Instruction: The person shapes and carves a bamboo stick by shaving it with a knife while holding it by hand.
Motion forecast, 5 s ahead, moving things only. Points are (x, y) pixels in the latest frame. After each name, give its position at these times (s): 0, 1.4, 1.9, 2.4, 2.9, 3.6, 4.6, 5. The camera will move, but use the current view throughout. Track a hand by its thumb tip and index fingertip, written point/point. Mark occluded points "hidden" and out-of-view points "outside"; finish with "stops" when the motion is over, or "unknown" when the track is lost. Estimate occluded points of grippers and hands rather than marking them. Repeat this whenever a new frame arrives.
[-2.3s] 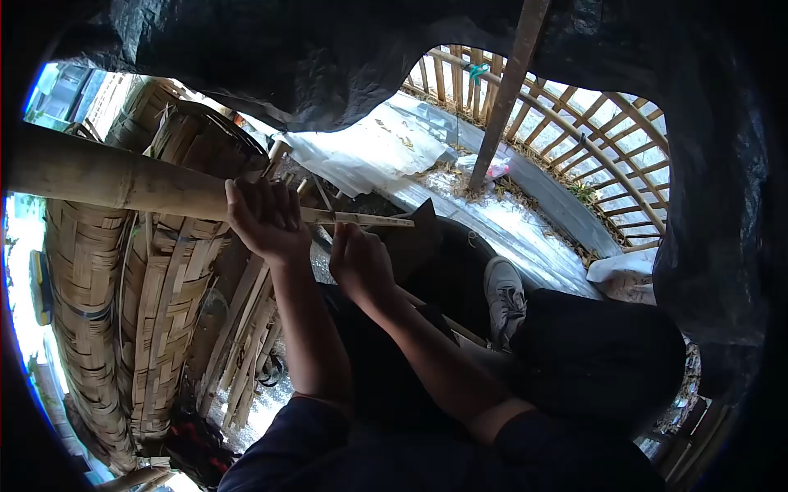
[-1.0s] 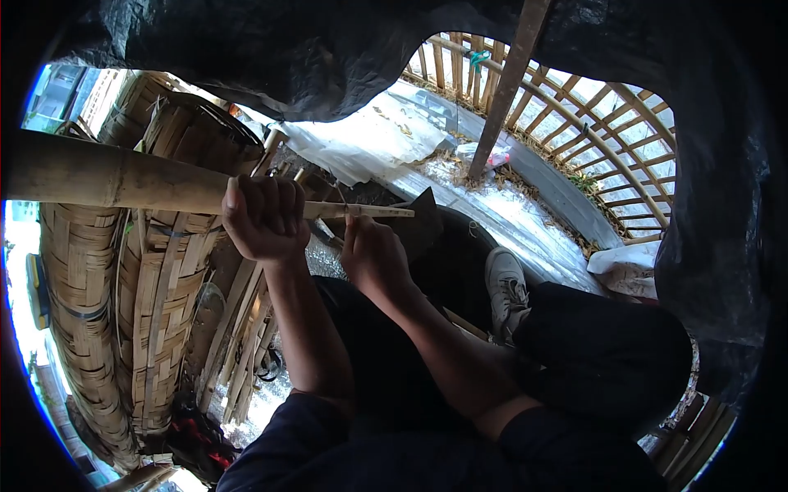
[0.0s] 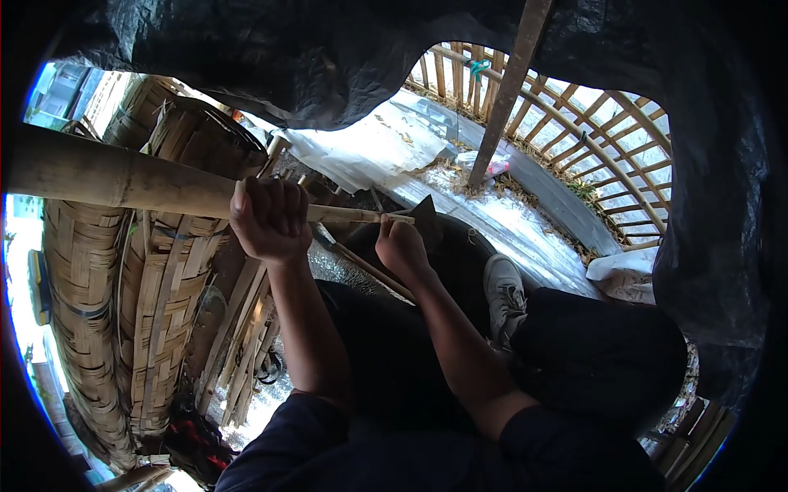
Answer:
tapered bamboo stick: (327, 214) (338, 208) (334, 212) (342, 198) (343, 196) (346, 188) (347, 198) (344, 202)
knife with blue handle: (380, 212) (350, 195) (351, 201) (360, 189) (360, 188) (367, 183) (366, 191) (363, 194)
left hand: (230, 191)/(263, 220) (286, 241)/(318, 230) (332, 299)/(318, 289) (370, 368)/(376, 318) (304, 211)/(266, 167) (263, 202)/(204, 146) (254, 216)/(209, 157) (283, 183)/(210, 163)
right hand: (379, 221)/(387, 237) (337, 215)/(354, 208) (335, 217)/(352, 208) (343, 208)/(359, 204) (350, 208)/(359, 202) (351, 202)/(359, 196) (351, 210)/(365, 206) (348, 214)/(358, 207)

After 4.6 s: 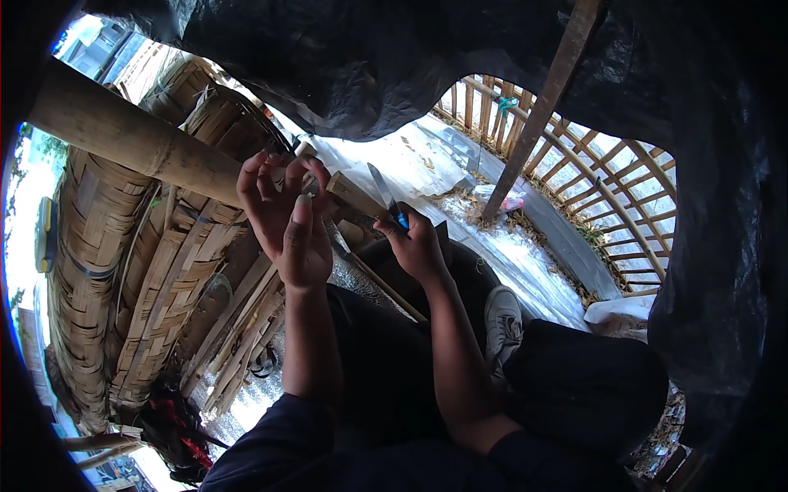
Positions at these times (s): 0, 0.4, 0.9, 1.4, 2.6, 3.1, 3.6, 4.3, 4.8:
tapered bamboo stick: (374, 210) (371, 214) (358, 211) (354, 217) (375, 237) (372, 230) (379, 233) (382, 236) (375, 237)
knife with blue handle: (393, 207) (389, 210) (367, 205) (374, 214) (394, 208) (365, 218) (347, 219) (362, 239) (386, 231)
left hand: (304, 209)/(267, 148) (331, 185)/(267, 154) (307, 173)/(267, 153) (298, 184)/(278, 150) (323, 207)/(355, 205) (290, 208)/(321, 234) (279, 222)/(301, 242) (286, 201)/(301, 167) (288, 222)/(332, 198)
right hand: (377, 222)/(389, 221) (373, 225)/(383, 221) (383, 213)/(378, 235) (389, 218)/(390, 235) (406, 214)/(398, 233) (380, 229)/(379, 247) (360, 257)/(365, 252) (374, 265)/(383, 264) (393, 247)/(403, 257)

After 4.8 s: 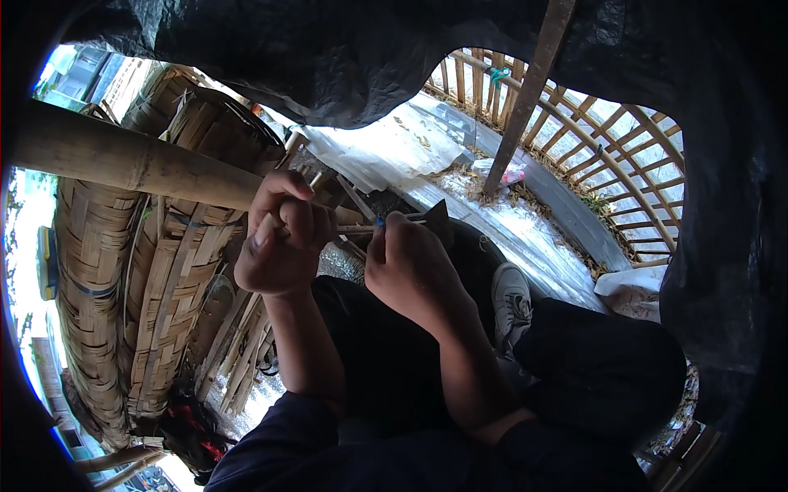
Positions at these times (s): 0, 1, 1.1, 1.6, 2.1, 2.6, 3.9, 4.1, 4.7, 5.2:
tapered bamboo stick: (351, 229) (362, 221) (369, 223) (415, 188) (415, 188) (422, 182) stops
knife with blue handle: (372, 218) (396, 190) (390, 207) (435, 172) (432, 176) (441, 174) stops
left hand: (254, 223)/(300, 191) (315, 207)/(309, 161) (319, 213)/(321, 148) (341, 203)/(281, 129) (320, 262)/(277, 144) (328, 270)/(283, 148) (333, 269)/(298, 146) (339, 266)/(297, 145) (327, 257)/(293, 147) (325, 267)/(282, 148)
right hand: (380, 235)/(392, 244) (383, 218)/(393, 202) (376, 230)/(385, 206) (411, 180)/(416, 195) (409, 185)/(417, 199) (416, 181)/(424, 195) (414, 182)/(433, 204) stops

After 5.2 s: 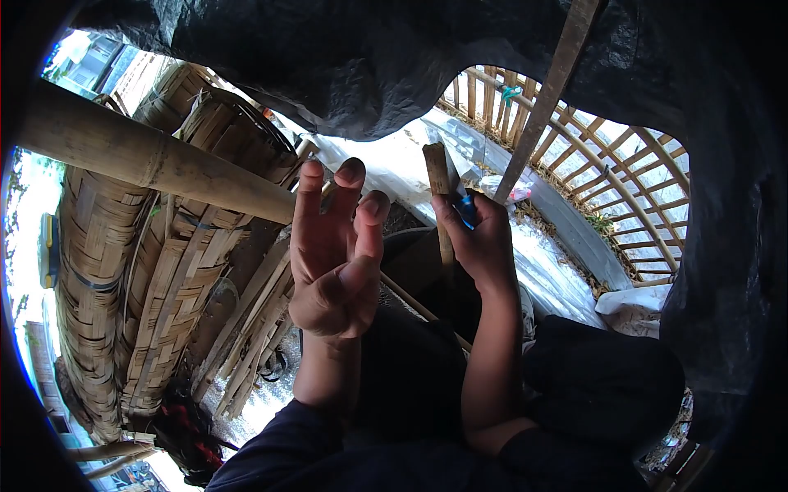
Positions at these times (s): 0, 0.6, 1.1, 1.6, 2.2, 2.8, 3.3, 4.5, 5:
tapered bamboo stick: (441, 200) (442, 201) (442, 201) (443, 200) (447, 202) (447, 233) (448, 242) (448, 255) (450, 252)
knife with blue handle: (461, 193) (461, 193) (462, 193) (463, 193) (471, 186) (458, 199) (462, 205) (471, 214) (472, 211)
left hand: (355, 280)/(316, 159) (372, 271)/(324, 154) (367, 286)/(325, 159) (362, 278)/(314, 154) (365, 270)/(330, 153) (406, 239)/(361, 166) (405, 250)/(367, 166) (404, 279)/(351, 167) (404, 268)/(356, 166)
right hand: (436, 200)/(452, 223) (437, 200)/(452, 221) (438, 203)/(448, 217) (439, 199)/(453, 220) (428, 202)/(440, 212) (418, 240)/(421, 227) (419, 247)/(419, 225) (419, 269)/(418, 242) (423, 266)/(423, 240)

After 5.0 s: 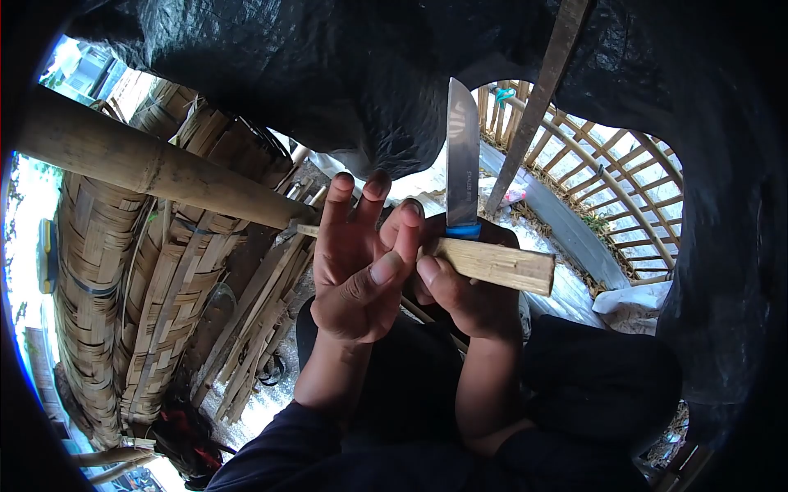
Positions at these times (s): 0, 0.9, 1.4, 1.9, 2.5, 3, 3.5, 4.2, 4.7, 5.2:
tapered bamboo stick: (441, 253) (441, 255) (443, 255) (443, 251) (411, 214) (378, 224) (364, 235) (349, 272) (338, 272) (348, 285)
knife with blue handle: (462, 213) (463, 215) (463, 215) (463, 214) (438, 201) (416, 209) (389, 215) (444, 222) (389, 241) (374, 251)
left hand: (396, 269)/(348, 171) (403, 279)/(349, 175) (403, 282)/(350, 176) (409, 277)/(355, 177) (373, 209)/(314, 167) (304, 233)/(269, 167) (323, 213)/(318, 159) (303, 234)/(344, 220) (311, 239)/(335, 223) (274, 245)/(334, 252)
right hand: (415, 267)/(414, 242) (412, 267)/(409, 244) (414, 269)/(412, 245) (414, 265)/(416, 248) (409, 227)/(412, 217) (395, 234)/(400, 225) (372, 249)/(378, 235) (450, 230)/(448, 234) (388, 264)/(392, 260) (375, 285)/(381, 273)

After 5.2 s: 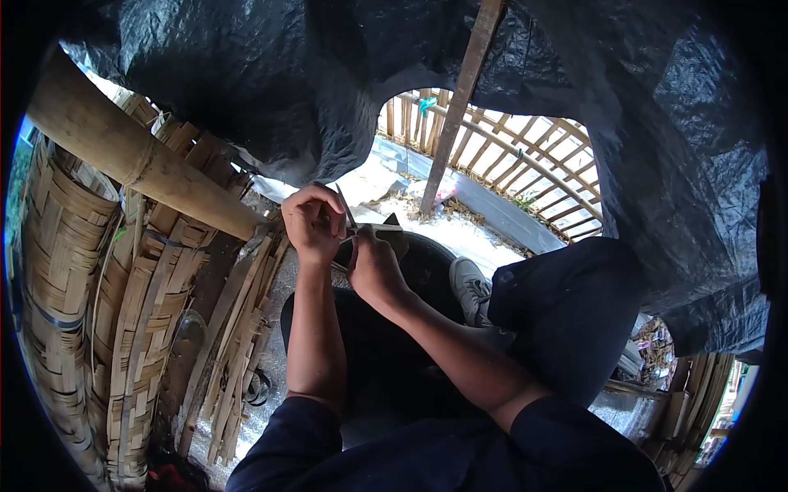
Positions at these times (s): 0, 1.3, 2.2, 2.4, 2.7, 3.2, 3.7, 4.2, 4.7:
tapered bamboo stick: (353, 229) (315, 207) (336, 206) (343, 224) (348, 221) (429, 148) (428, 149) (378, 201) (379, 215)
knife with blue handle: (352, 224) (317, 260) (360, 244) (376, 204) (371, 195) (460, 124) (462, 133) (393, 178) (436, 174)
left hand: (291, 199)/(335, 209) (246, 174)/(259, 165) (273, 167)/(288, 160) (282, 186)/(305, 178) (251, 202)/(274, 182) (302, 220)/(304, 204) (287, 83)/(294, 83) (342, 140)/(377, 153) (301, 159)/(323, 196)
right hand: (358, 254)/(361, 243) (298, 319)/(326, 263) (329, 277)/(361, 249) (358, 238)/(375, 214) (355, 220)/(370, 216) (433, 135)/(453, 139) (435, 146)/(451, 150) (379, 197)/(386, 190) (433, 182)/(429, 191)

